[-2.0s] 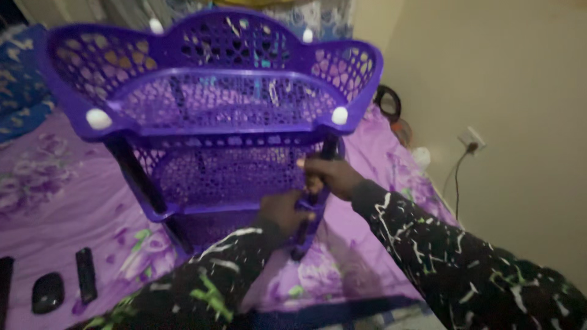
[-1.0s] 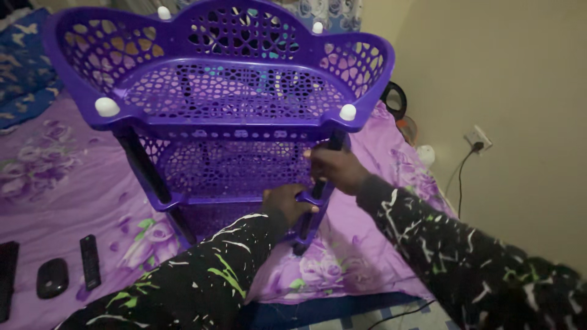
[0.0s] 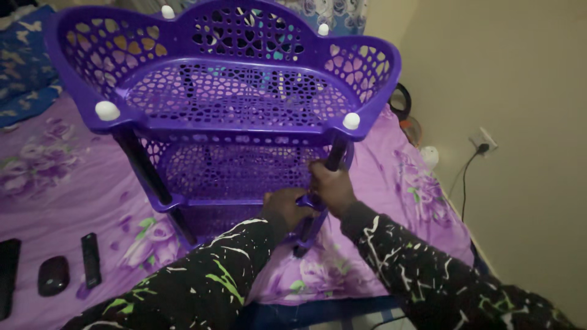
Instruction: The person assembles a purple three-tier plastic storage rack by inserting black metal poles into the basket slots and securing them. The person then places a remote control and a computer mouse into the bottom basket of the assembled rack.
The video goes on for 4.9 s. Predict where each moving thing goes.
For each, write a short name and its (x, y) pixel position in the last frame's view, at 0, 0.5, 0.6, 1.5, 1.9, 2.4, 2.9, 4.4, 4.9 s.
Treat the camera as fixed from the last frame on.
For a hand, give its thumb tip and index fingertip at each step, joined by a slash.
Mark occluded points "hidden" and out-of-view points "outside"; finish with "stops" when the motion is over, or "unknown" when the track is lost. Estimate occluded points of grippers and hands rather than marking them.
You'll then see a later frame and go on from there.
left hand: (316, 216)/(310, 204) (313, 213)/(309, 208) (313, 211)/(308, 208) (306, 222)/(303, 215) (311, 232)/(311, 213) (362, 327)/(360, 321) outside (252, 312)/(254, 311) (82, 275)/(78, 275)
right hand: (309, 163)/(314, 173) (308, 174)/(311, 161) (362, 122)/(326, 128) (368, 129)/(362, 132) (368, 230)/(349, 232) outside outside (284, 304)/(273, 305) (139, 272)/(139, 269)

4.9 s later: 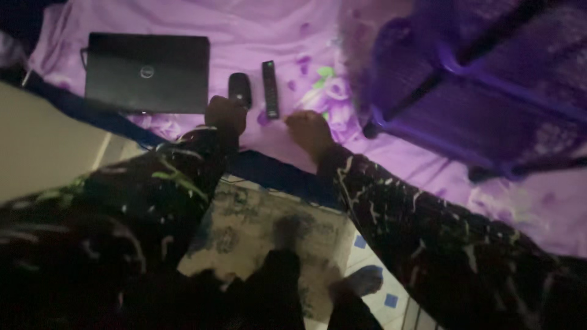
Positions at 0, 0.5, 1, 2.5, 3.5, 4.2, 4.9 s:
black remote control: (271, 90) (261, 87) (293, 125) (427, 119) (487, 112) stops
black computer mouse: (239, 91) (234, 91) (254, 113) (459, 159) (486, 141) (547, 52) outside
left hand: (241, 109)/(236, 108) (245, 106)/(235, 85) (270, 120)/(267, 120) (447, 170)/(425, 146) (484, 150)/(439, 133) (476, 127)/(465, 116) (473, 154)/(473, 145)
right hand: (291, 128)/(290, 123) (263, 106)/(280, 93) (297, 140)/(292, 139) (416, 136)/(419, 132) (501, 153)/(479, 149) (513, 67)/(512, 75) (542, 114)/(548, 96)

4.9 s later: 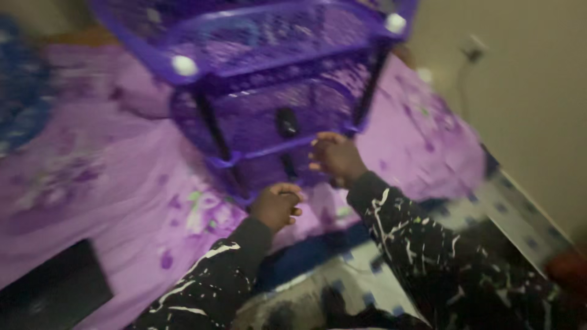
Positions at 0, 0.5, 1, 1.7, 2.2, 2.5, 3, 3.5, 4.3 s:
small white and red card packet: hidden (502, 296) (502, 296) (528, 249) (499, 228) (499, 205) (445, 84) (307, 14) (307, 52)
left hand: (298, 198)/(300, 191) (396, 260)/(396, 254) (438, 253)/(434, 249) (455, 257)/(449, 256) (418, 251)/(414, 248) (413, 226)/(409, 222) (384, 160)/(385, 151) (306, 80)/(296, 60) (299, 70)/(292, 63)
right hand: (312, 159)/(309, 149) (441, 279)/(434, 280) (458, 261)/(451, 263) (432, 229)/(430, 230) (443, 228)/(440, 225) (447, 220)/(444, 212) (441, 88)/(447, 66) (317, 17)/(323, 1) (315, 59)/(304, 49)

